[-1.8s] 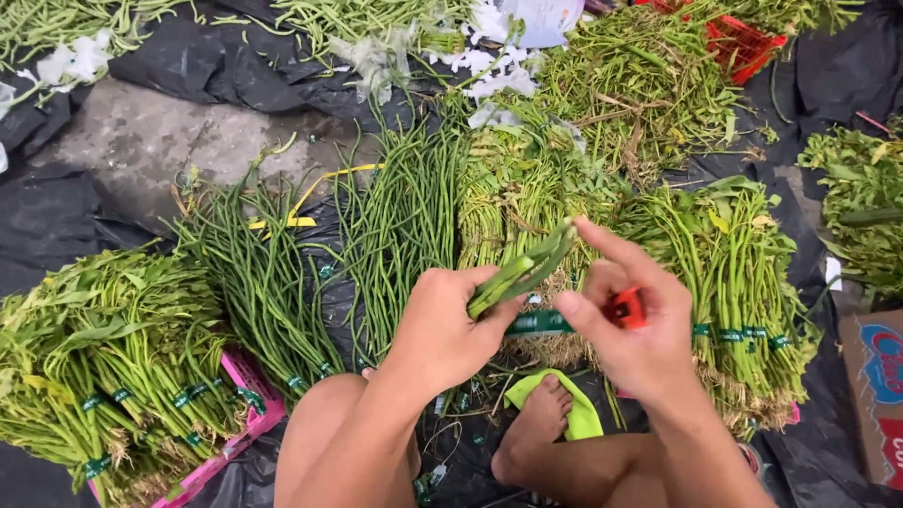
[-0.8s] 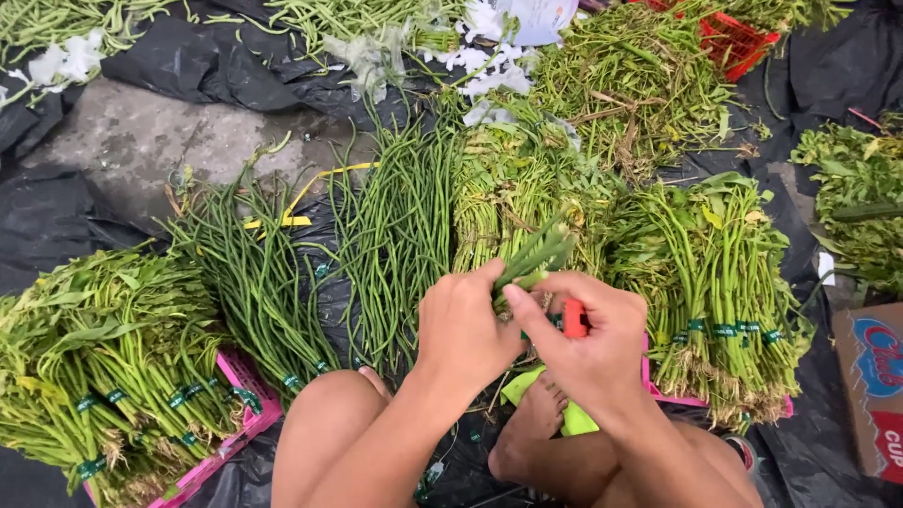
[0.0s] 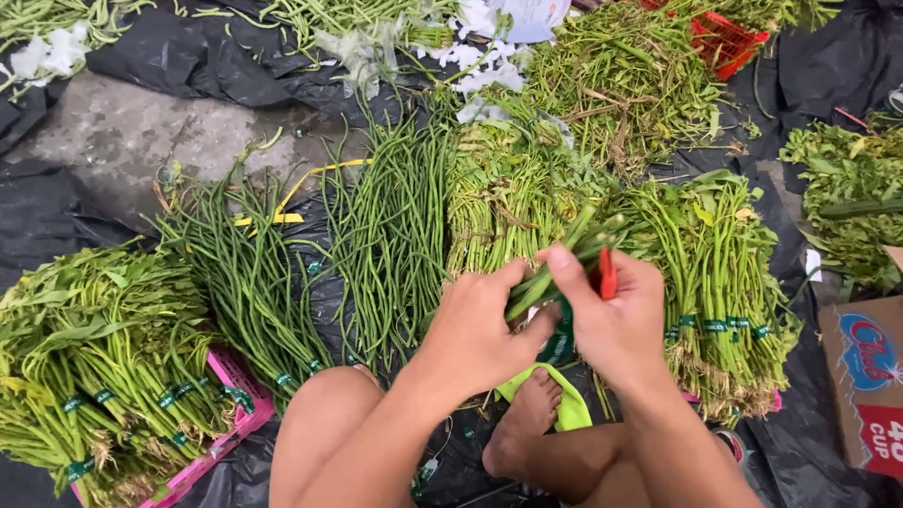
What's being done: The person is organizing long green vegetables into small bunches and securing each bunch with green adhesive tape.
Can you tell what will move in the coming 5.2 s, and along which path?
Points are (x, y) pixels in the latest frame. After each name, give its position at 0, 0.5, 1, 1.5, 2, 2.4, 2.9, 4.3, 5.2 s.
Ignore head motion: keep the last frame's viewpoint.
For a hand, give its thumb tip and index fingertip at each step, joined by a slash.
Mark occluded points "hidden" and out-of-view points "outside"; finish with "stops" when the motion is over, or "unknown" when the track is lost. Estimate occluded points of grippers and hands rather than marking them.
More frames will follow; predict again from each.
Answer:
bunch of long green beans: (542, 278) (516, 236) (514, 233) (537, 246) (533, 253) (533, 252) (528, 261) (527, 263) (530, 289)
roll of green tape: (559, 336) (529, 287) (521, 319) (535, 304) (526, 296) (532, 321) (523, 311) (515, 323) (521, 324)
red and pink utility knife: (607, 275) (598, 274) (601, 277) (596, 285) (596, 286) (586, 283) (577, 284) (582, 291) (531, 319)
left hand: (551, 313)/(535, 313) (492, 256)/(514, 265) (473, 254)/(502, 259) (504, 272)/(521, 265) (502, 276)/(519, 273) (500, 281)/(516, 263) (507, 277)/(518, 272) (513, 278)/(516, 285) (506, 305)/(500, 292)
right hand: (565, 250)/(553, 264) (567, 259)/(561, 243) (536, 276)/(531, 268) (527, 273)/(530, 264) (521, 279)/(530, 276) (527, 274)/(549, 271) (526, 290)/(568, 270) (523, 283)/(558, 270) (499, 277)/(487, 267)

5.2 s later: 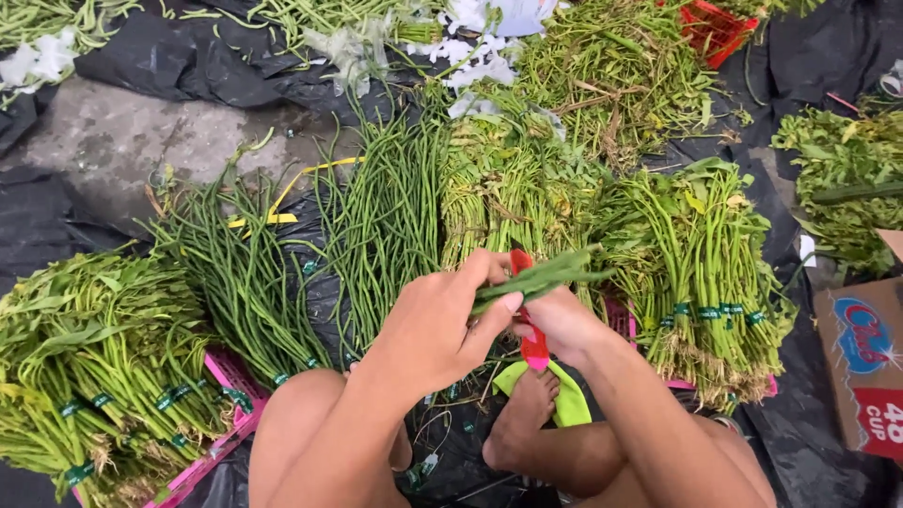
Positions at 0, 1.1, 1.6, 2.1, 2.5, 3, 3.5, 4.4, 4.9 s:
bunch of long green beans: (525, 284) (487, 270) (430, 260) (420, 260) (435, 240) (453, 232) (465, 239) stops
roll of green tape: (519, 319) (533, 251) (485, 265) (479, 269) (462, 274) (478, 269) (484, 264) (520, 232) (518, 231)
red and pink utility knife: (529, 313) (591, 288) (557, 311) (542, 296) (542, 284) (554, 296) (507, 316) (503, 328) (497, 325)
left hand: (501, 300)/(495, 287) (472, 268)/(465, 241) (421, 239)/(443, 231) (414, 222)/(432, 239) (445, 236)/(459, 232) (459, 225)/(470, 221) (474, 233)/(486, 230) (482, 238)/(480, 241) (477, 234)/(480, 241)
right hand: (496, 273)/(485, 263) (538, 306)/(584, 180) (495, 327)/(493, 312) (516, 289)/(511, 313) (517, 286)/(520, 258) (543, 277)/(546, 273) (510, 273)/(496, 277) (496, 280)/(487, 294) (495, 281)/(486, 294)

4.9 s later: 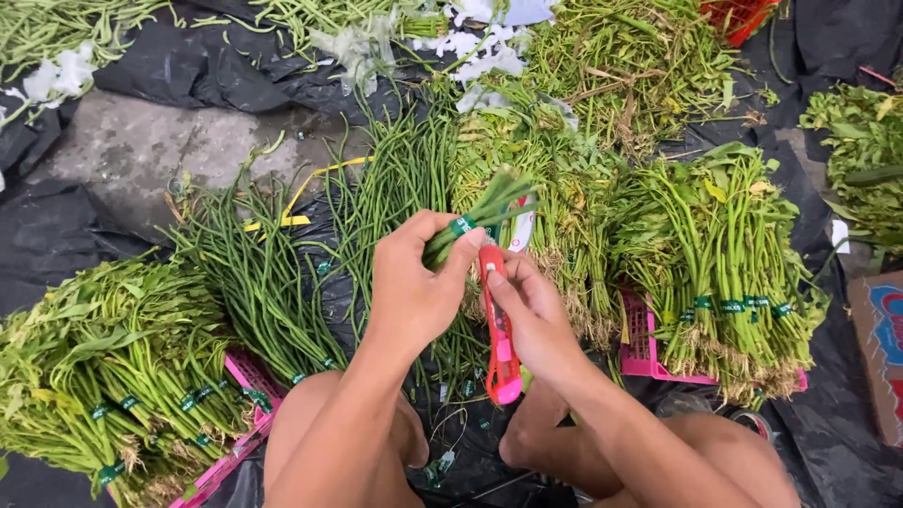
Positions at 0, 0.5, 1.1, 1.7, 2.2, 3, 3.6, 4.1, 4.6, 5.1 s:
bunch of long green beans: (451, 234) (425, 235) (418, 236) (272, 199) (164, 245) (239, 303) hidden hidden hidden hidden
roll of green tape: (519, 226) (502, 233) (497, 239) (503, 228) (463, 242) (448, 265) (459, 336) (465, 372) (473, 348) (473, 348)
red and pink utility knife: (499, 323) (530, 307) (528, 296) (545, 281) (543, 275) (534, 275) (473, 351) (479, 348) (427, 348) (446, 344)
left hand: (471, 231)/(475, 238) (458, 237)/(458, 229) (440, 217)/(443, 221) (319, 174)/(337, 172) (219, 279)/(219, 227) (328, 298)/(324, 260) (463, 259)/(468, 200) (382, 323)/(379, 276) (335, 370)/(328, 316) (370, 394)/(355, 315)
right hand: (497, 278)/(488, 291) (530, 261)/(517, 267) (533, 256)/(520, 261) (557, 245)/(548, 237) (553, 237)/(543, 223) (523, 242)/(507, 231) (477, 357)/(480, 356) (472, 356)/(486, 348) (398, 349)/(399, 334) (426, 345)/(419, 339)

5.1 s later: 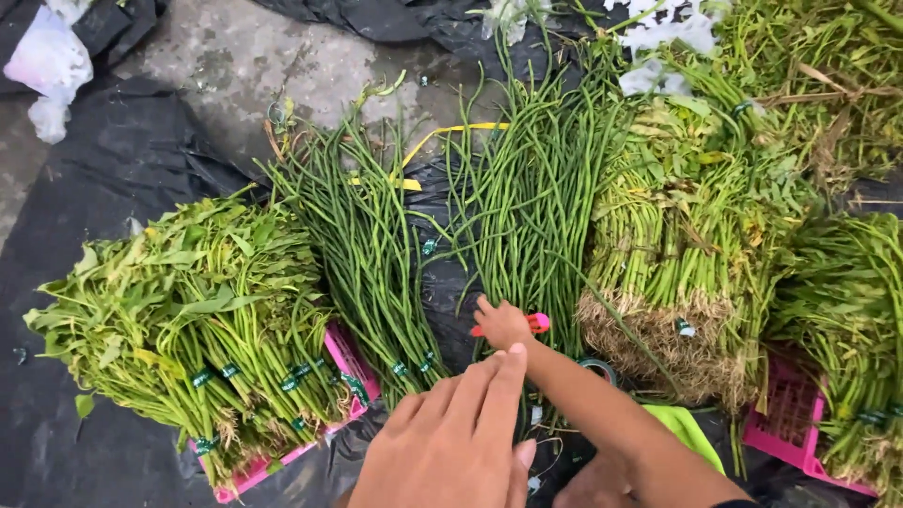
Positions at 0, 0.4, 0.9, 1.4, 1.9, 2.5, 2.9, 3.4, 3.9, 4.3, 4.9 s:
red and pink utility knife: (511, 326) (524, 334) (549, 276) (561, 254) (605, 257) (771, 334) (709, 395) (709, 372) (834, 365) (830, 354) outside
bunch of long green beans: hidden hidden hidden hidden (589, 224) (719, 279) (616, 328) (585, 304) (567, 216) (767, 292) (869, 346)
right hand: (489, 322)/(482, 314) (509, 328)/(503, 318) (550, 288)/(554, 297) (551, 265)/(580, 258) (583, 250)/(583, 260) (717, 338)/(719, 363) (668, 403)/(664, 424) (671, 366)/(656, 382) (815, 302)/(758, 292) (764, 294)/(741, 333) outside/(856, 321)

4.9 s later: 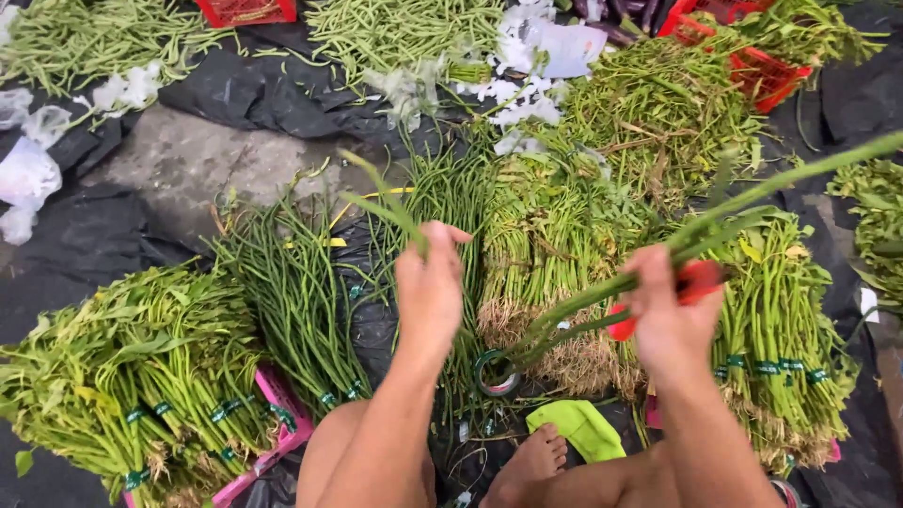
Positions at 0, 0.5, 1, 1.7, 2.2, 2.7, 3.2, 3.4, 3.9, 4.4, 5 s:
red and pink utility knife: (669, 296) (564, 329) (552, 335) (614, 292) (632, 280) (618, 296) (617, 297) (616, 303) (619, 296) (635, 291) (639, 284)
bunch of long green beans: (621, 282) (515, 276) (466, 273) (547, 281) (573, 285) (569, 291) (566, 296) (561, 301) (555, 303) stops
left hand: (437, 224)/(470, 240) (416, 217)/(465, 225) (426, 223)/(454, 240) (550, 293)/(557, 334) (563, 312)/(567, 350) (565, 311)/(574, 325) (570, 329)/(579, 354) (574, 345)/(590, 361) (564, 332)/(552, 373) (572, 340)/(522, 373) (576, 345)/(528, 380)
right hand: (648, 244)/(623, 273) (530, 316)/(552, 356) (514, 337)/(534, 356) (568, 268)/(554, 303) (595, 255)/(580, 289) (563, 278)/(559, 315) (562, 282)/(570, 330) (569, 290)/(574, 332) (588, 271)/(583, 314) (605, 263)/(580, 247) (603, 259)/(582, 263)

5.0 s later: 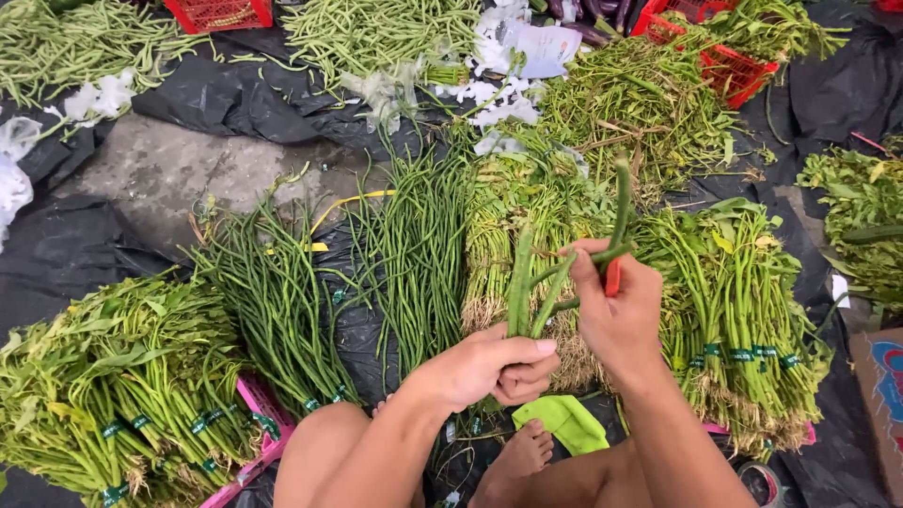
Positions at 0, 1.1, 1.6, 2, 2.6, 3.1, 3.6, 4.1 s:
red and pink utility knife: (612, 277) (624, 261) (608, 291) (603, 297) (580, 297) (567, 307) (583, 286) (577, 281)
bunch of long green beans: (528, 303) (509, 284) (520, 294) (520, 293) (525, 292) (517, 296) (527, 282) (531, 272)
left hand: (552, 338)/(505, 375) (528, 293)/(523, 336) (545, 324)/(546, 321) (532, 293)/(545, 291) (526, 298)/(517, 354) (521, 351)/(519, 378) (534, 321)/(546, 304) (519, 289)/(541, 317)
right hand: (577, 253)/(557, 257) (593, 235)/(571, 240) (574, 266)/(553, 262) (565, 267)/(552, 279) (531, 289)/(531, 312) (514, 327)/(530, 346) (535, 289)/(550, 318) (519, 275)/(539, 319)

